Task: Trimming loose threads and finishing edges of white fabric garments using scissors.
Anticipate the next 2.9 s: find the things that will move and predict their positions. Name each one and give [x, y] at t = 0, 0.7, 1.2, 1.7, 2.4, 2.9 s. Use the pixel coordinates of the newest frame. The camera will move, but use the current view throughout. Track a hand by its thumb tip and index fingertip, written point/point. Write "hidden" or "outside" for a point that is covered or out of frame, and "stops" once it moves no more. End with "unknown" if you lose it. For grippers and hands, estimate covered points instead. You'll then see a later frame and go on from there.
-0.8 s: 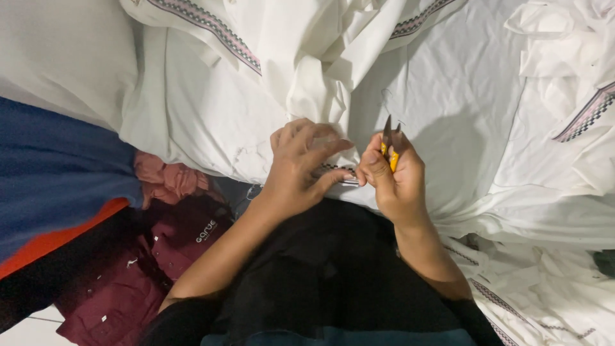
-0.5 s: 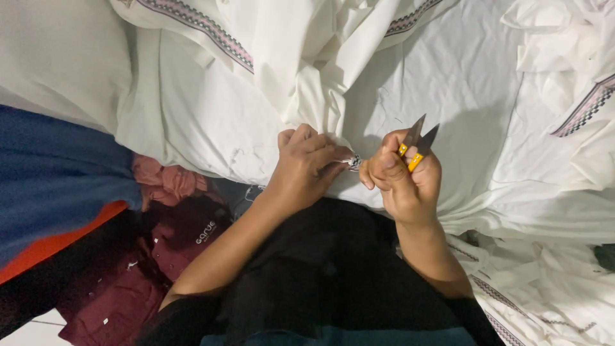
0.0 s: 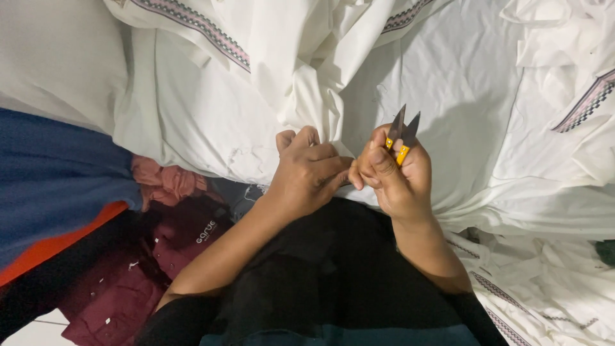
yellow thread snips: [399, 142] [368, 195] [369, 188] [363, 181] [397, 136] [422, 129]
left hand: [358, 174]/[353, 168] [347, 148]/[346, 152] [355, 150]/[354, 157] [350, 148]/[351, 158] [334, 150]/[337, 160] [272, 176]/[267, 193]
right hand: [375, 147]/[373, 147] [376, 182]/[351, 186] [377, 177]/[353, 186] [355, 186]/[358, 188] [373, 139]/[378, 137] [400, 129]/[406, 129]

